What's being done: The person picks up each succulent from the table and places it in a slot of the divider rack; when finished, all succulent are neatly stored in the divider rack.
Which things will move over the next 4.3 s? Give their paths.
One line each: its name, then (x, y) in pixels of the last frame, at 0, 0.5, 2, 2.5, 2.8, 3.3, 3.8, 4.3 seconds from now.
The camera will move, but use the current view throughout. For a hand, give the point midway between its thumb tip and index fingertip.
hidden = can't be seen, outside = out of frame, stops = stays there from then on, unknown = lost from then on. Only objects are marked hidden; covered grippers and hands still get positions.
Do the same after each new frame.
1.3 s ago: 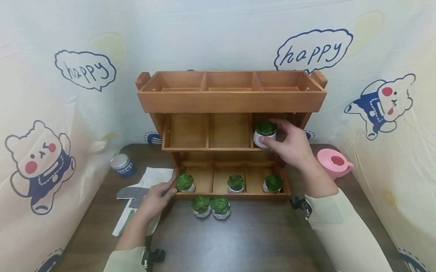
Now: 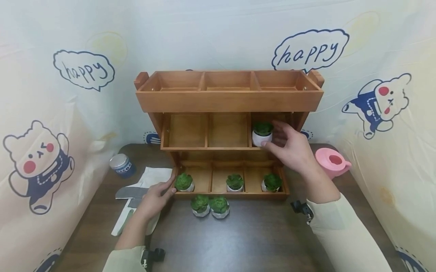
right hand: (261, 133) (265, 136) (248, 167) (238, 176) (233, 181) (226, 190) (220, 199) (216, 205)

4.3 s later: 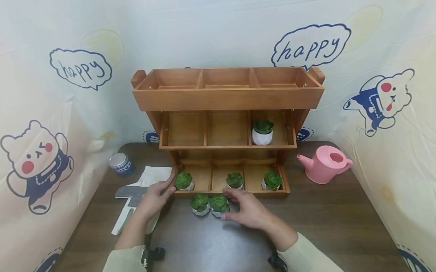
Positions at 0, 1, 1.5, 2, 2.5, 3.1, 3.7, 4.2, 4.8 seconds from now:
green succulent in white pot: (219, 206) (219, 209) (219, 209) (220, 204) (221, 197) (221, 187) (220, 175) (218, 165) (217, 155)
right hand: (216, 204) (210, 208) (209, 207) (211, 202) (213, 194) (213, 183) (212, 172) (211, 162) (210, 152)

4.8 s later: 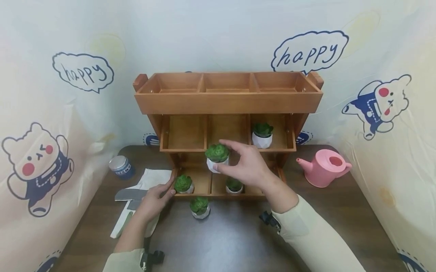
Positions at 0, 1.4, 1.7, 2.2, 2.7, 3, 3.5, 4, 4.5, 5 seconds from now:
green succulent in white pot: (217, 158) (217, 135) stops
right hand: (211, 154) (211, 131) (210, 131) (212, 130) (216, 133) (218, 138) (218, 145) (216, 158) (212, 170) (208, 180)

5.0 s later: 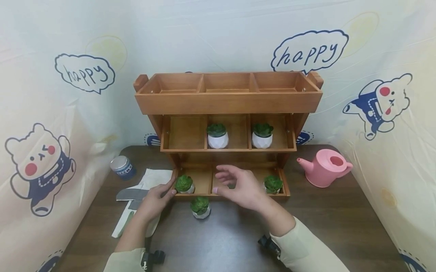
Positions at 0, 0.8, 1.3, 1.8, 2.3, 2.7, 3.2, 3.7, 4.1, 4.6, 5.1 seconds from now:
right hand: (208, 180) (203, 193) (201, 200) (200, 205) (199, 205) (196, 206) (191, 209) (191, 213) (192, 215) (189, 211) (190, 203)

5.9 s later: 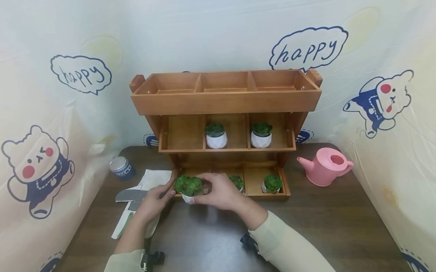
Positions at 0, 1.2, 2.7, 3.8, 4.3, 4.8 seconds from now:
green succulent in white pot: (191, 190) (182, 167) (173, 138) stops
right hand: (186, 190) (175, 168) (167, 137) (171, 139) (174, 139) (180, 144)

